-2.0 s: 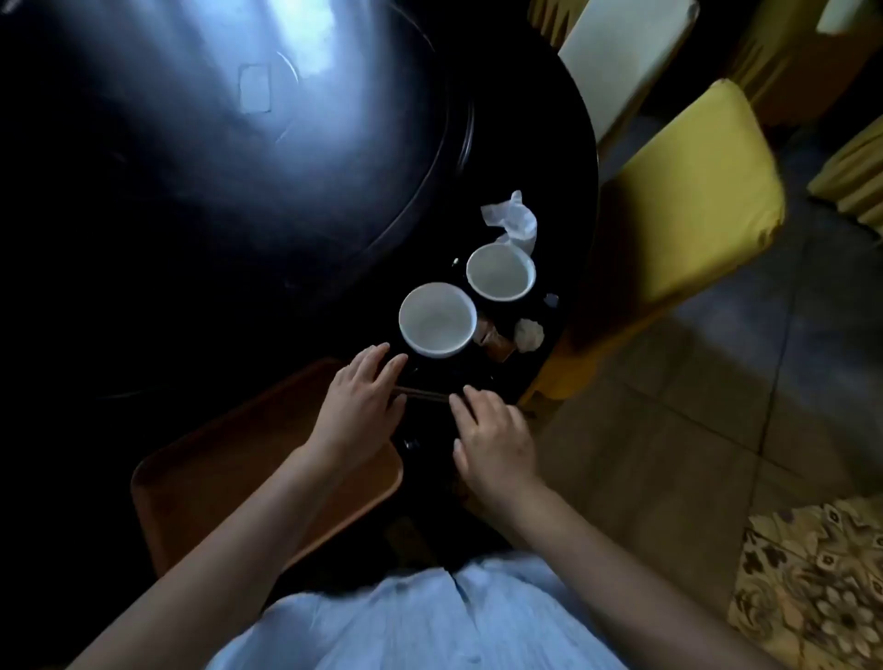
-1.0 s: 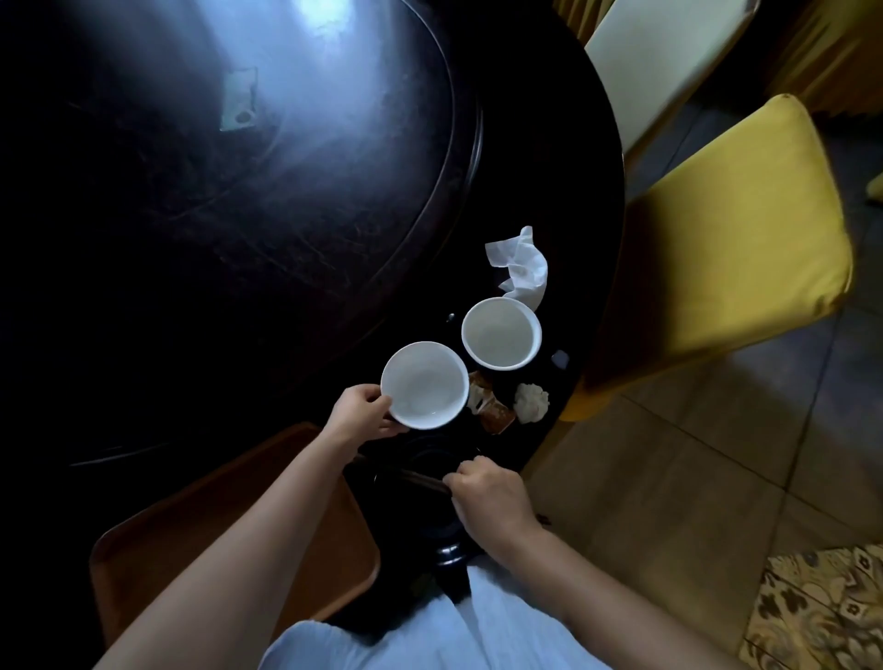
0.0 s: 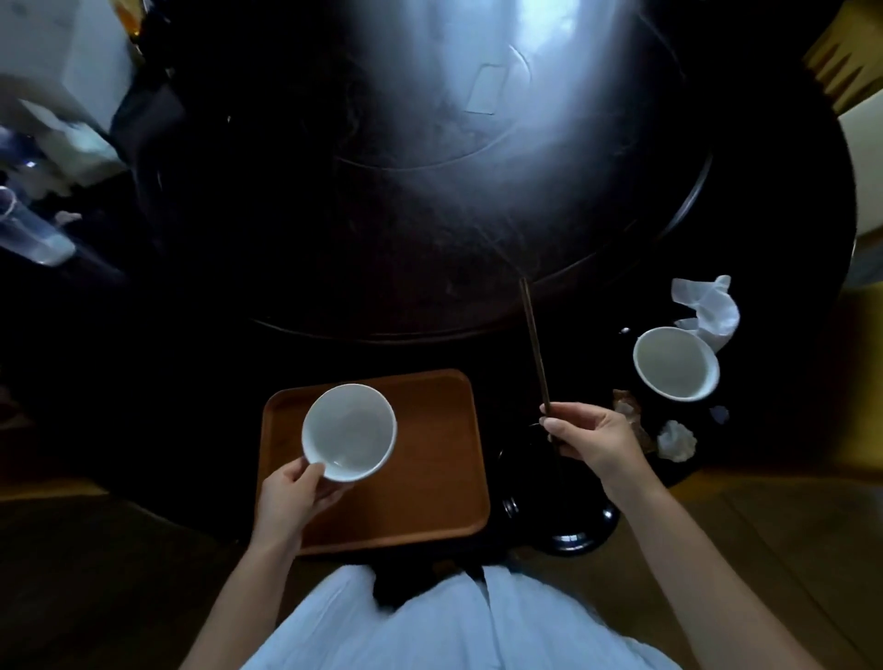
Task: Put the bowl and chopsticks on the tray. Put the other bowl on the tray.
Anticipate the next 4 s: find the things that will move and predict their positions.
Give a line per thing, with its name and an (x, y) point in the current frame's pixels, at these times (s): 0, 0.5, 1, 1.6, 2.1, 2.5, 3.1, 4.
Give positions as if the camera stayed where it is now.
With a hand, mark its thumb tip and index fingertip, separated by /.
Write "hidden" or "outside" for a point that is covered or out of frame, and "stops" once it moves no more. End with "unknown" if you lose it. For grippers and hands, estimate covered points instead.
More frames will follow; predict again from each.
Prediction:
white bowl: (349, 432) (303, 446) (297, 448) (296, 447) (291, 434) (294, 425) stops
pair of dark chopsticks: (544, 394) (463, 395) (373, 394) (366, 392) (364, 388) (367, 388) (380, 390) (380, 390)
left hand: (322, 462)/(333, 453) (273, 471)/(285, 459) (260, 466)/(274, 453) (260, 466)/(273, 451) (256, 452)/(270, 442) (261, 444)/(272, 433) (299, 466)/(306, 462) (529, 457)/(526, 412)
right hand: (543, 424)/(540, 408) (468, 409)/(469, 396) (390, 387)/(383, 384) (405, 413)/(396, 413) (409, 402)/(396, 404) (406, 400)/(399, 404) (453, 447)/(456, 437) (701, 395)/(693, 408)

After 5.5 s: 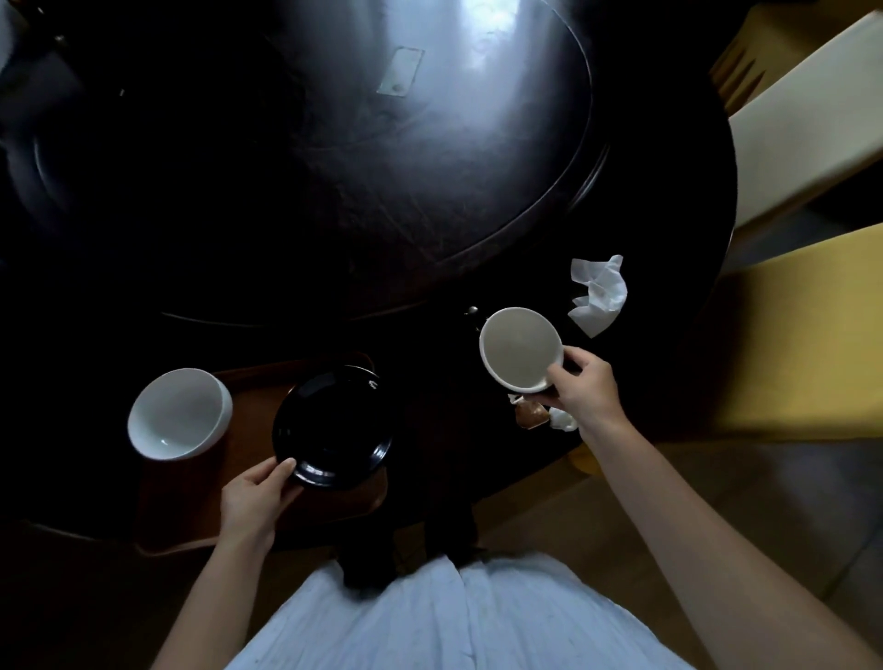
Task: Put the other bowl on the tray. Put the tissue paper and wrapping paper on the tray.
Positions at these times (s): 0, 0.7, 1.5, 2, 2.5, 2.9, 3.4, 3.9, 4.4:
black saucer: (335, 427) (298, 415) stops
black cup with white interior: (520, 349) (445, 388) (354, 402) (306, 416) (285, 414) stops
left hand: (295, 460)/(287, 453) (293, 484)/(271, 437) (291, 484)/(299, 453) (283, 473)/(289, 444) (266, 455)/(274, 448) (263, 454)/(273, 444) (272, 453)/(284, 427) (457, 440)/(462, 378) (521, 417)/(537, 370)
right hand: (546, 368)/(539, 351) (467, 404)/(470, 376) (384, 410)/(382, 382) (334, 414)/(336, 388) (299, 456)/(309, 375) (297, 449)/(312, 378) (312, 443)/(326, 398) (551, 387)/(561, 358) (596, 324)/(584, 293)

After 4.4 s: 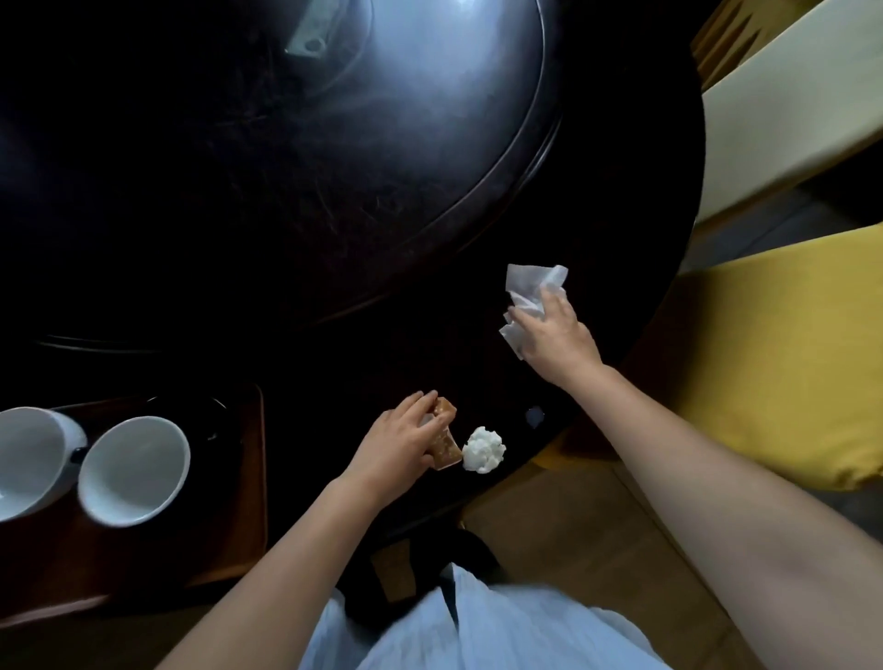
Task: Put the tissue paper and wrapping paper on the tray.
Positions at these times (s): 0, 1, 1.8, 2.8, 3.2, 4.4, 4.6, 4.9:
large white tissue: (534, 301) (497, 425) (438, 417) (158, 541) (175, 537) (187, 562) (185, 562) (198, 562)
small crumpled tissue ball: (483, 450) hidden (417, 456) (124, 573) (146, 564) (158, 554) (165, 549) (165, 549)
brown wrapping paper: (440, 432) (469, 489) (378, 493) (57, 570) (76, 551) (52, 553) stops
left hand: (431, 456)/(452, 402) (473, 487)/(486, 463) (372, 505)/(380, 471) (23, 598)/(38, 560) (49, 573)/(60, 534) (128, 595)/(150, 545) (129, 595)/(149, 545) (103, 602)/(121, 536)
right hand: (526, 345)/(516, 308) (488, 480)/(477, 451) (438, 460)/(428, 450) (143, 581)/(134, 564) (167, 577)/(155, 559) (193, 580)/(196, 557) (202, 572)/(197, 547) (210, 576)/(211, 558)

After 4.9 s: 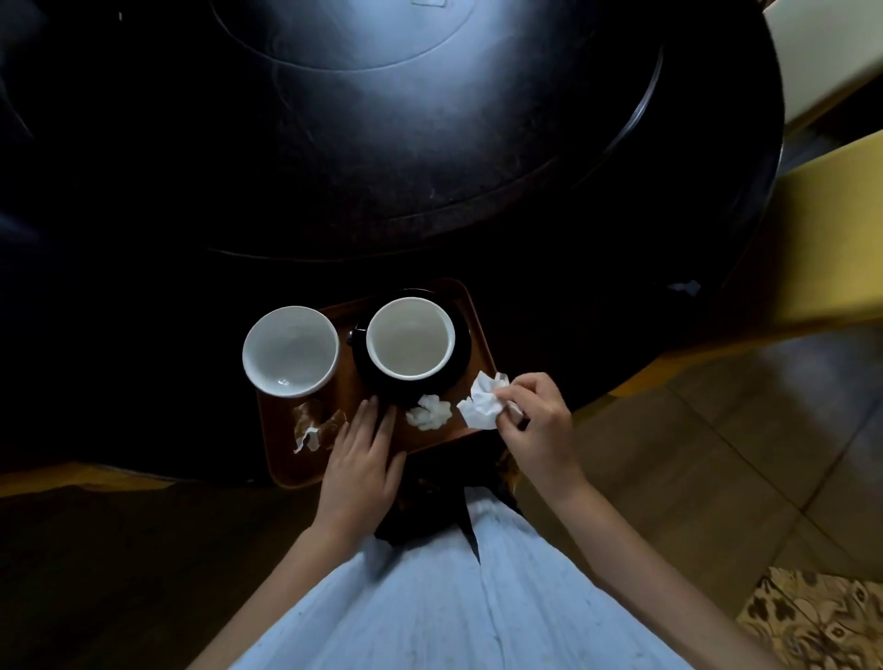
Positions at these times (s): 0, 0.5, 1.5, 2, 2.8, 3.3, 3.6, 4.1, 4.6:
large white tissue: (486, 401) (586, 383) (709, 258) (695, 263) (694, 259) (652, 287) (656, 333) (672, 321) (655, 328)
left hand: (401, 449)/(389, 405) (497, 420)/(500, 387) (580, 354)/(552, 315) (579, 354)/(552, 316) (579, 353)/(553, 315) (579, 354)/(553, 314) (580, 353)/(553, 314) (580, 353)/(554, 313) (598, 348)/(563, 308)
right hand: (497, 410)/(497, 395) (615, 390)/(602, 379) (729, 263)/(724, 249) (717, 267)/(702, 258) (719, 274)/(703, 256) (673, 302)/(658, 290) (681, 346)/(664, 334) (698, 333)/(682, 322) (684, 341)/(665, 330)

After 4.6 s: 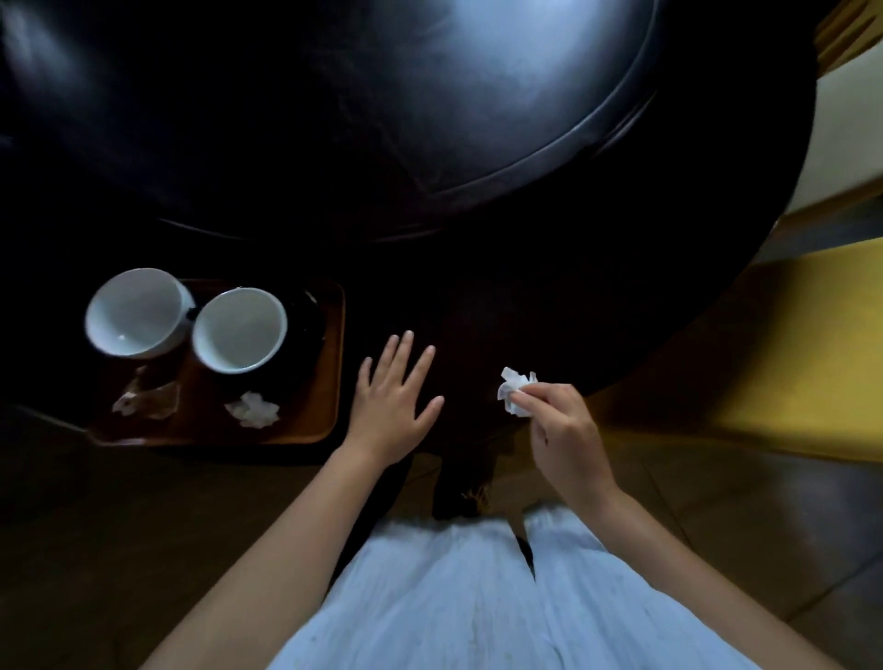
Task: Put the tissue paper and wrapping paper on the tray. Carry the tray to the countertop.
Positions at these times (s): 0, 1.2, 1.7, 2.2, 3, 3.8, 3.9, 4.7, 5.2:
white bowl: (139, 314) (139, 314) (139, 314) (139, 314) (139, 314) (174, 300) (177, 295) (214, 310) (225, 521)
pair of dark chopsticks: hidden hidden hidden hidden hidden (249, 281) (254, 280) (297, 358) (304, 628)
black saucer: (257, 336) (257, 336) (257, 336) (257, 336) (257, 336) (293, 337) (298, 335) (302, 445) outside
black cup with white interior: (240, 330) (240, 330) (240, 330) (240, 330) (240, 330) (282, 329) (288, 325) (287, 448) outside
large white tissue: (517, 390) (307, 380) (302, 399) (304, 402) (304, 402) (339, 410) (345, 411) (302, 557) outside
small crumpled tissue ball: (252, 410) (252, 410) (252, 410) (252, 410) (252, 410) (280, 415) (285, 415) (235, 518) outside
brown wrapping paper: (146, 398) (146, 398) (146, 398) (146, 398) (146, 398) (161, 385) (163, 381) (141, 396) (123, 586)
brown tray: (223, 365) (223, 365) (223, 365) (223, 365) (223, 365) (240, 358) (244, 356) (233, 433) outside
left hand: (441, 394)/(427, 341) (132, 413)/(124, 363) (132, 413)/(130, 366) (88, 385)/(74, 348) (102, 377)/(116, 347) (109, 358)/(131, 323) (110, 353)/(135, 320) (138, 337)/(170, 322) (149, 487)/(198, 483)
right hand: (536, 413)/(519, 395) (295, 421)/(309, 388) (275, 440)/(298, 422) (334, 396)/(345, 376) (345, 357)/(351, 349) (372, 361)/(371, 356) (378, 361)/(377, 355) (362, 545)/(362, 539) outside

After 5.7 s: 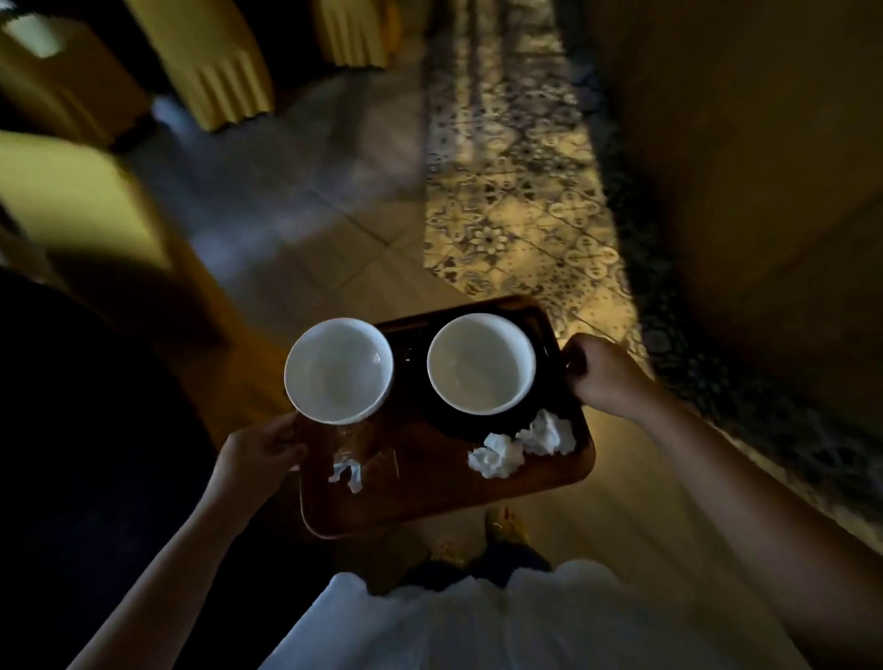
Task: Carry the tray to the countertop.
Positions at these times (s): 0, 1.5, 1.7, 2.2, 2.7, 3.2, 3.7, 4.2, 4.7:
white bowl: (338, 370) outside outside outside outside outside outside outside outside
pair of dark chopsticks: (418, 332) outside outside outside outside outside outside outside outside
black saucer: (479, 374) outside outside outside outside outside outside outside outside
black cup with white interior: (480, 363) outside outside outside outside outside outside outside outside
large white tissue: (546, 434) outside outside outside outside outside outside outside outside
small crumpled tissue ball: (495, 456) outside outside outside outside outside outside outside outside
brown wrapping paper: (362, 463) outside outside outside outside outside outside outside outside
brown tray: (440, 416) outside outside outside outside outside outside outside outside
left hand: (301, 454)/(317, 417) outside outside outside outside outside outside outside outside
right hand: (557, 371)/(561, 369) outside outside outside outside outside outside outside outside

